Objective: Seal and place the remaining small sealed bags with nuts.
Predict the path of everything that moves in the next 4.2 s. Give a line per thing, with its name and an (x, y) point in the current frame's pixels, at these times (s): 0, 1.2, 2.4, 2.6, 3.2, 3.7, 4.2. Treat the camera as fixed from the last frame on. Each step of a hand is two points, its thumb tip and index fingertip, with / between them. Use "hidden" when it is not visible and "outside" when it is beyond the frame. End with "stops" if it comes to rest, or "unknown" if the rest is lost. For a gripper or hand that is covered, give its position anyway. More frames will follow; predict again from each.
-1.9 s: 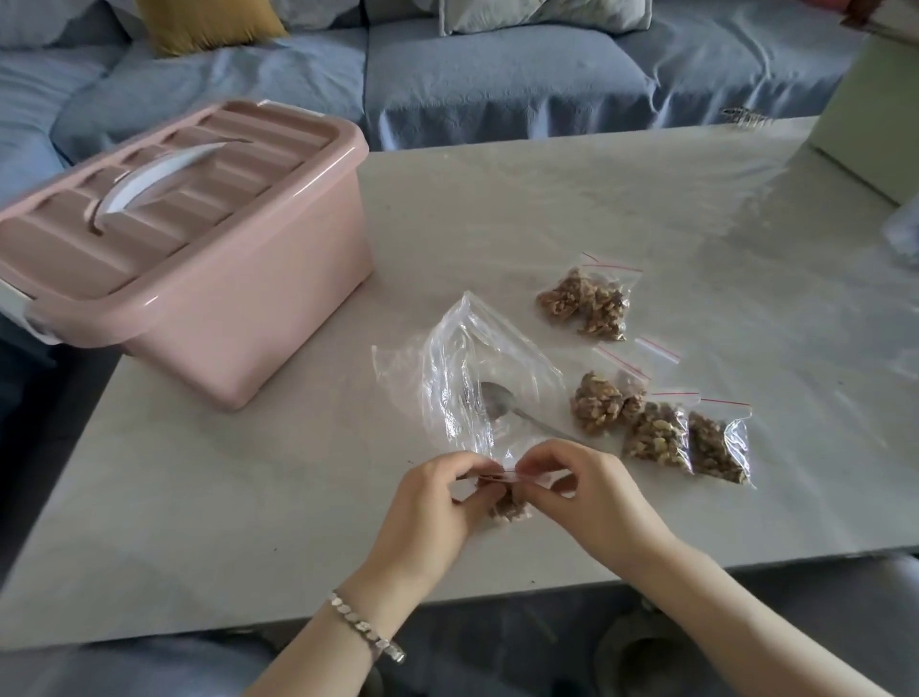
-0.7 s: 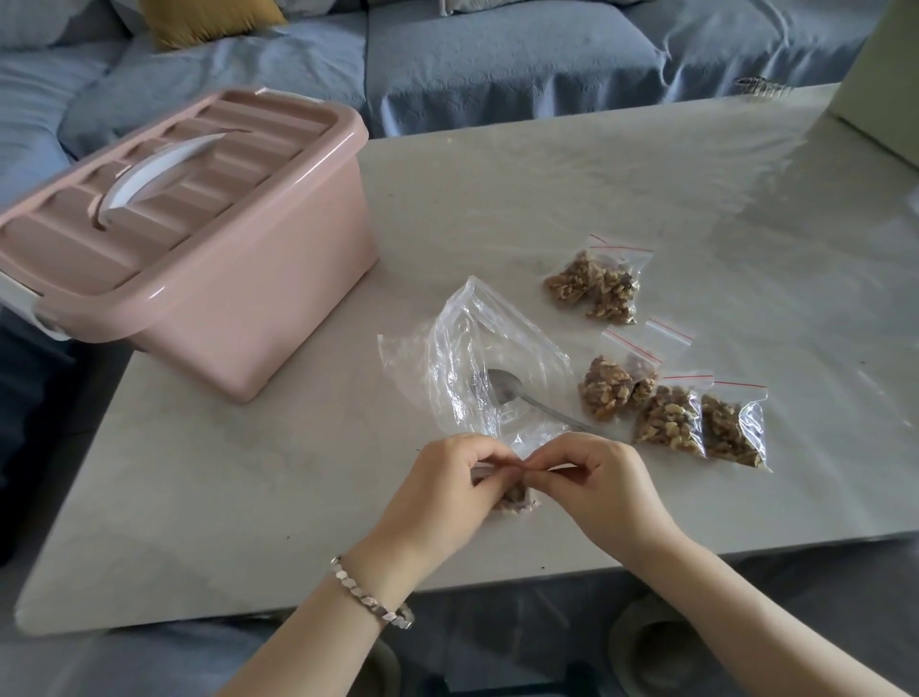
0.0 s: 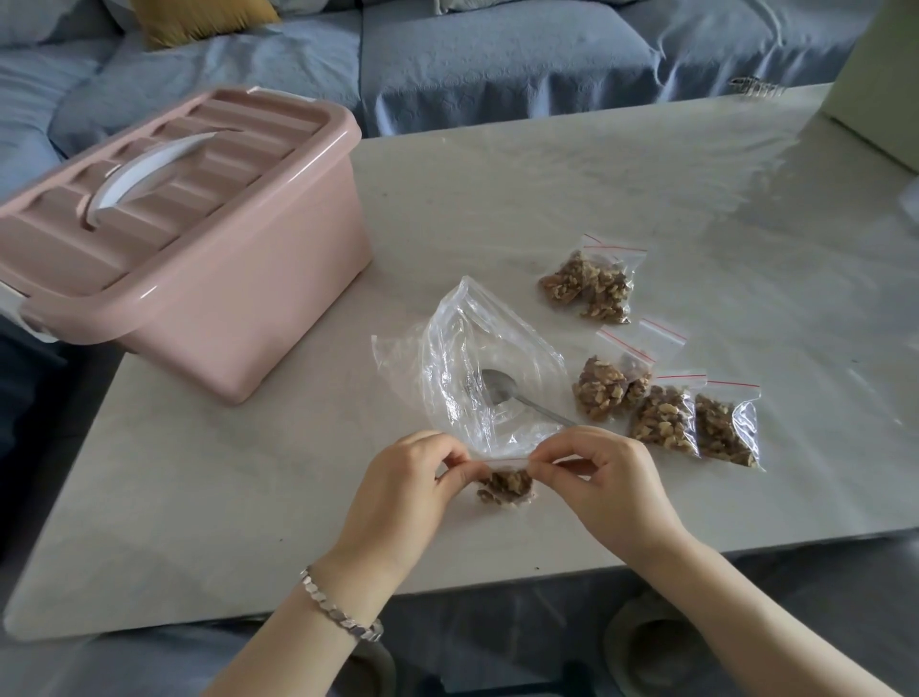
small zip bag of nuts: (505, 483) (630, 422) stops
small zip bag of nuts: (609, 290) (612, 293) (496, 487) (498, 492) (505, 496) (506, 487) (499, 497)
left hand: (489, 465)/(469, 474) (481, 446)/(484, 455) (510, 486)/(518, 473) (510, 476)/(519, 471) (514, 480)/(523, 476) (518, 479)/(524, 478) (487, 480)/(473, 485)
right hand: (531, 466)/(530, 466) (622, 257)/(631, 224) (504, 498)/(500, 464) (508, 487)/(506, 475) (515, 481)/(518, 483) (521, 478)/(520, 477) (516, 470)/(509, 470)

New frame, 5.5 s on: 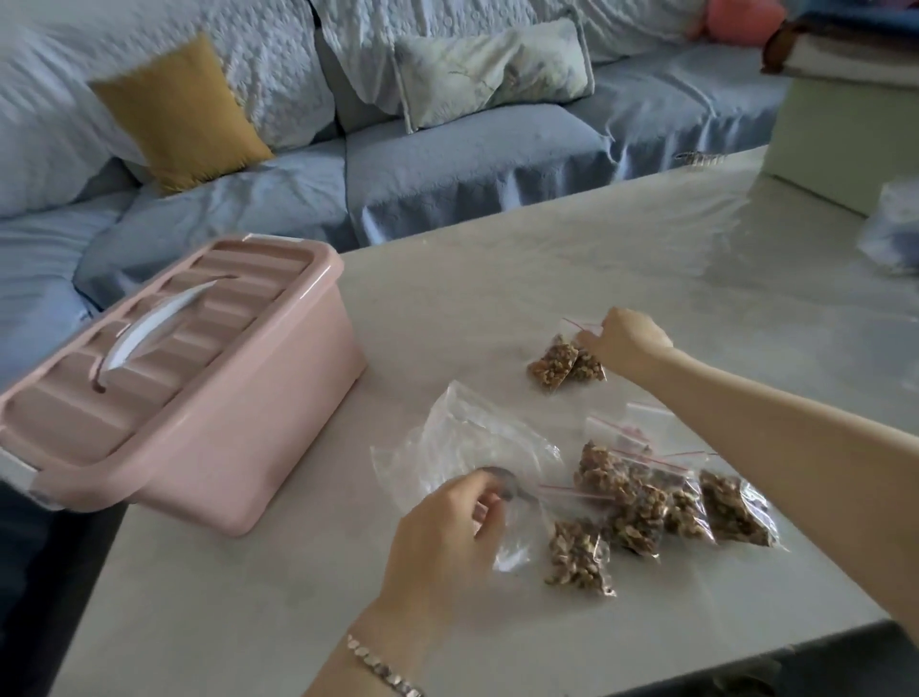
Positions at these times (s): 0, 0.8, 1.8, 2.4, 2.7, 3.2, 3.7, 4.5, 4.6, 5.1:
small zip bag of nuts: (554, 364) (506, 541) (494, 613) (494, 614) (492, 627) (476, 639) (496, 637) (529, 570) stops
small zip bag of nuts: (589, 365) (589, 365) (589, 365) (589, 365) (589, 365) (589, 365) (589, 365) (585, 357) (586, 356) (550, 380)
left hand: (504, 491)/(517, 486) (511, 550)/(472, 475) (505, 579)/(510, 584) (508, 586)/(506, 581) (508, 590)/(514, 582) (489, 604)/(479, 600) (493, 591)/(489, 593) (495, 495)/(505, 495) (482, 494)/(491, 493) (486, 469)/(482, 443)
right hand: (583, 334)/(607, 353) (534, 509)/(531, 515) (515, 578)/(514, 575) (513, 581)/(510, 577) (512, 583)/(512, 585) (499, 598)/(496, 590) (525, 587)/(529, 584) (590, 333)/(613, 355) (586, 330)/(603, 350) (560, 370)/(560, 366)

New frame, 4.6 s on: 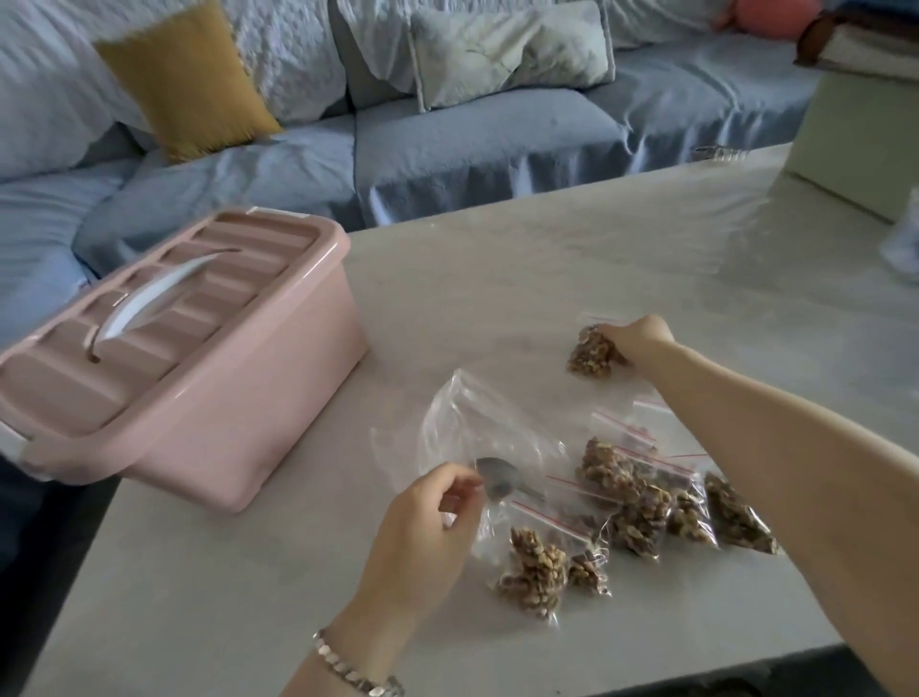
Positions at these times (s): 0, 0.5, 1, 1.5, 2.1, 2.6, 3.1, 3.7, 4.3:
small zip bag of nuts: (595, 351) (558, 375) (454, 588) (461, 602) (472, 602) (471, 600) (474, 607) (462, 606) (450, 589)
left hand: (484, 487)/(494, 487) (490, 461)/(487, 435) (451, 582)/(458, 573) (469, 573)/(477, 564) (474, 562)/(479, 562) (467, 573)/(465, 560) (495, 579)/(491, 575) (452, 581)/(453, 563) (429, 566)/(417, 579)
right hand: (596, 324)/(612, 345) (570, 364)/(571, 360) (471, 573)/(468, 563) (470, 577)/(467, 571) (472, 572)/(483, 578) (490, 569)/(488, 570) (493, 573)/(492, 578) (501, 574)/(500, 577) (486, 554)/(479, 558)

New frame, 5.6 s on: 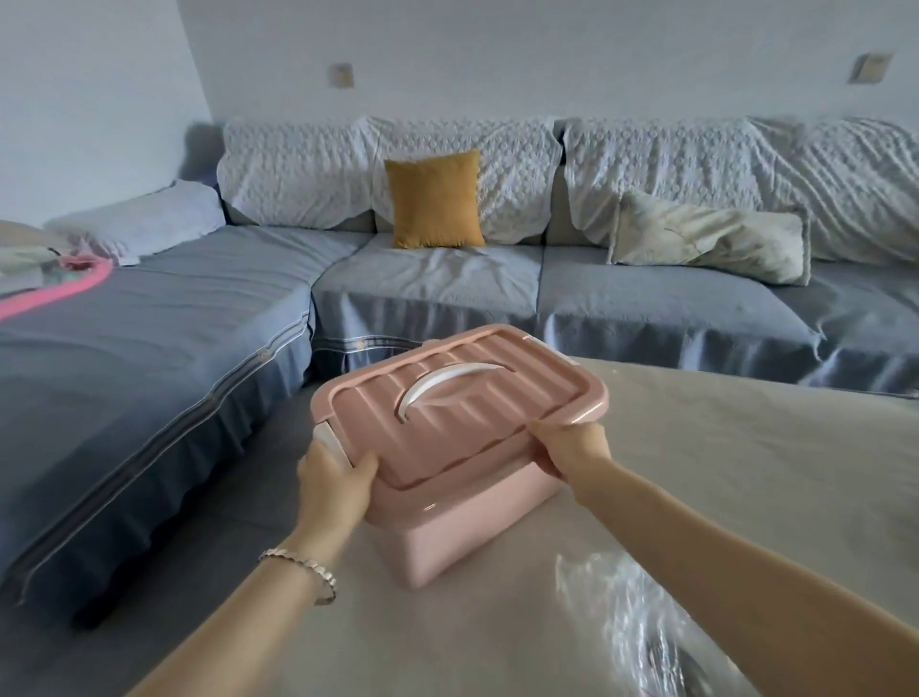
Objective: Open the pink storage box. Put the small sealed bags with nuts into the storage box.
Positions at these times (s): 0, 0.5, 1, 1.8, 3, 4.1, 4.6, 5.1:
pink storage box: (459, 489) (495, 516) (492, 515) (495, 519) (491, 473) (470, 472) (470, 472) (486, 471)
pink lid with white handle: (459, 410) (489, 430) (491, 429) (495, 433) (792, 520) (780, 517) stops
small zip bag of nuts: outside outside outside outside outside outside (575, 506) (525, 438)
small zip bag of nuts: hidden hidden hidden hidden outside outside (563, 511) (519, 440)
left hand: (371, 454)/(352, 447) (364, 440)/(361, 447) (338, 441)/(350, 467) (378, 459)/(372, 433) (487, 532)/(447, 559) outside (576, 445)/(595, 442) (376, 443)/(356, 395)
right hand: (527, 421)/(547, 433) (625, 418)/(622, 417) (625, 392)/(623, 415) (539, 504)/(523, 454) (745, 549)/(759, 545) outside (572, 452)/(570, 433) (514, 402)/(536, 420)

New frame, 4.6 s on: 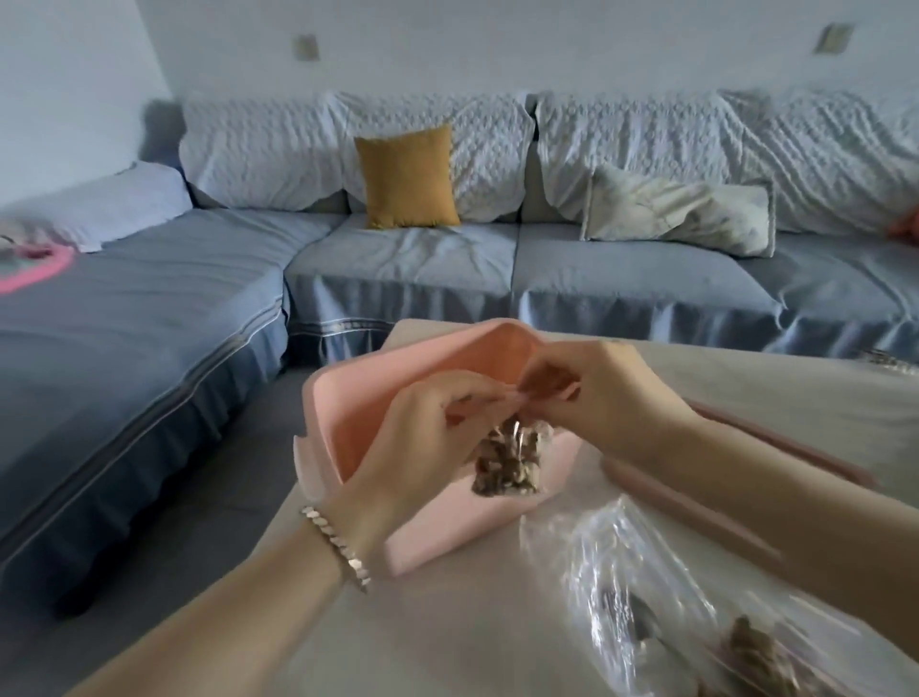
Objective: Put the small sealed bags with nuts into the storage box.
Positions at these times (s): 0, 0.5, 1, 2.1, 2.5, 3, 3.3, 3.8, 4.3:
pink storage box: (424, 446) (450, 438) (449, 436) (442, 437) (442, 437) (442, 437) (442, 437) (442, 437) (450, 447)
small zip bag of nuts: hidden hidden hidden outside (755, 649) (756, 620) (692, 605) (656, 630) (512, 379)
small zip bag of nuts: hidden hidden hidden outside (678, 691) (618, 661) (658, 650) (649, 648) (502, 391)
small zip bag of nuts: (513, 457) (486, 405) (491, 412) (505, 412) stops
small zip bag of nuts: (503, 463) (480, 407) (486, 415) (502, 413) stops
small zip bag of nuts: (752, 650) (752, 650) (752, 650) (752, 650) (770, 638) (769, 617) (701, 601) (664, 626) (517, 374)
left hand: (514, 401)/(528, 397) (338, 415)/(317, 369) (334, 417)/(335, 399) (697, 644)/(726, 633) (668, 646)/(663, 646) (615, 623)/(620, 628) (649, 618)/(658, 612) (653, 587)/(660, 568) (375, 442)/(368, 412)
right hand: (513, 409)/(511, 391) (477, 372)/(498, 389) (499, 375)/(500, 377) (796, 678)/(808, 686) (776, 600)/(779, 615) (785, 599)/(788, 610) (719, 581)/(698, 569) (661, 593)/(653, 582) (536, 342)/(531, 341)

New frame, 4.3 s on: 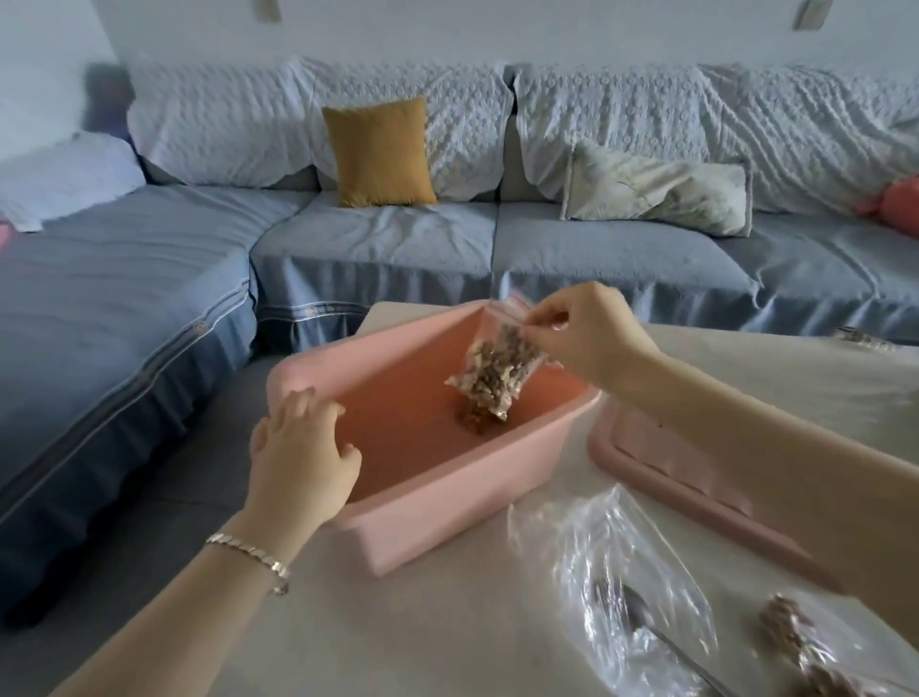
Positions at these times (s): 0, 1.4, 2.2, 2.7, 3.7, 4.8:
pink storage box: (431, 438) (440, 428) (409, 424) (431, 423) stops
small zip bag of nuts: (498, 366) (406, 436) (449, 425) stops
small zip bag of nuts: (488, 381) (404, 437) (444, 431) stops
small zip bag of nuts: (504, 361) (412, 433) (458, 424) stops
small zip bag of nuts: (787, 625) (787, 625) (787, 625) (787, 625) (782, 637) (423, 483)
small zip bag of nuts: (829, 683) (829, 683) (829, 683) (829, 683) outside (544, 366)
small zip bag of nuts: outside outside outside outside outside (580, 389)
left hand: (349, 438)/(340, 405) (346, 431)/(340, 418) (426, 449)/(420, 436) (724, 632)/(718, 615) (783, 607)/(778, 589) (394, 450)/(403, 457)
right hand: (524, 326)/(519, 325) (416, 419)/(400, 420) (623, 473)/(601, 463) (861, 682)/(885, 652) outside (577, 336)/(581, 336)

